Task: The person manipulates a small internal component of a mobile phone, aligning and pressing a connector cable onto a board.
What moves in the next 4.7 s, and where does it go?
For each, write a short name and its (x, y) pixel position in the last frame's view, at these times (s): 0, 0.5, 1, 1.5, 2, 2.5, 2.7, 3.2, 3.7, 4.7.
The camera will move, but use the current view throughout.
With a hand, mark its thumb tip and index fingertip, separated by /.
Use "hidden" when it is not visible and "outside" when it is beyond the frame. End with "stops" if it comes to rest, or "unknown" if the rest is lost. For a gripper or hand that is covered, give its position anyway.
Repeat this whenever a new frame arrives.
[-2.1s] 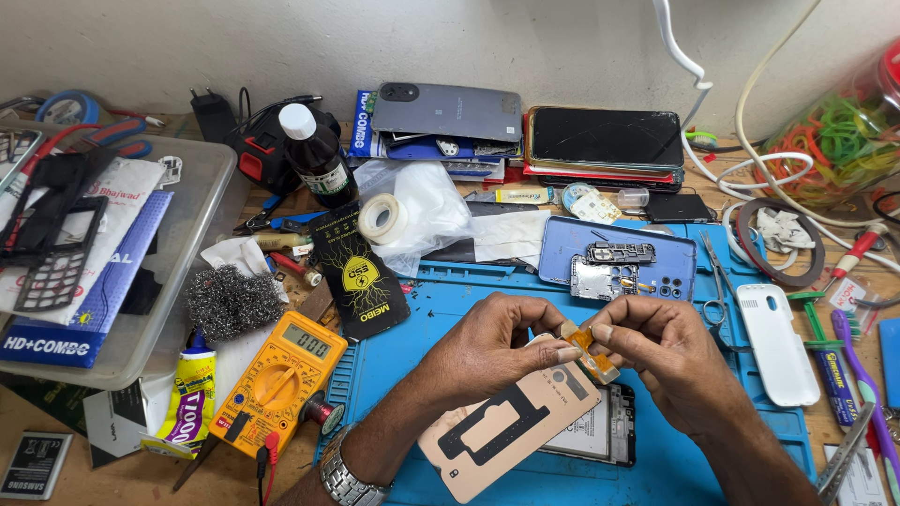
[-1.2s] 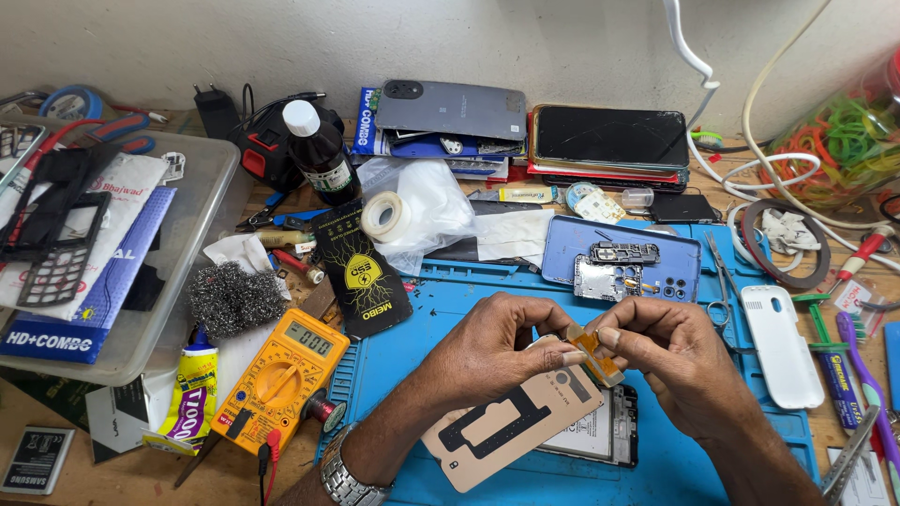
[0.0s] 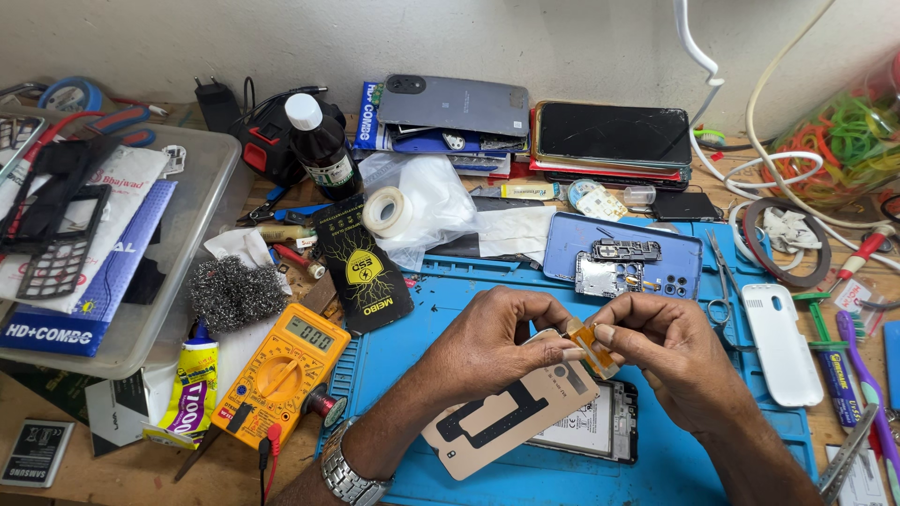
copper-backed phone display panel with orange flex cable: (509, 405) (509, 405) (509, 406) (509, 406) (508, 406) (507, 410) (506, 410) (547, 404) (567, 417) (571, 431)
left hand: (582, 356)/(569, 347) (581, 355)/(568, 344) (582, 356)/(568, 347) (581, 356)/(566, 346) (580, 354)/(567, 346) (580, 351)/(573, 346) (580, 349)/(574, 344) (564, 309)/(564, 298) (575, 349)/(572, 309) (574, 338)/(567, 335)
right hand: (609, 335)/(597, 331) (609, 334)/(598, 332) (609, 333)/(597, 333) (610, 336)/(598, 332) (610, 335)/(597, 334) (608, 334)/(596, 333) (606, 333)/(594, 331) (592, 351)/(581, 311) (606, 352)/(593, 313) (604, 343)/(583, 326)

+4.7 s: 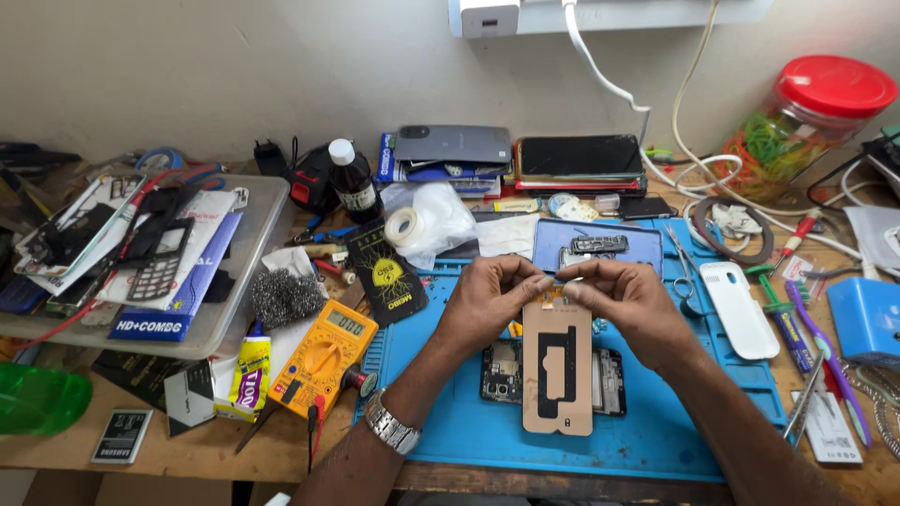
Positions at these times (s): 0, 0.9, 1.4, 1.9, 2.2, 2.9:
copper-backed phone display panel with orange flex cable: (557, 364) (583, 300) (591, 257) (572, 224) (580, 223) (639, 222)
left hand: (548, 284)/(545, 288) (530, 272)/(538, 259) (548, 289)/(543, 262) (552, 277)/(536, 253) (555, 280)/(545, 259) (534, 244)/(540, 235)
right hand: (574, 291)/(559, 283) (615, 294)/(609, 251) (631, 250)/(660, 187) (572, 290)/(620, 204) (575, 278)/(627, 201) (690, 262)/(675, 219)

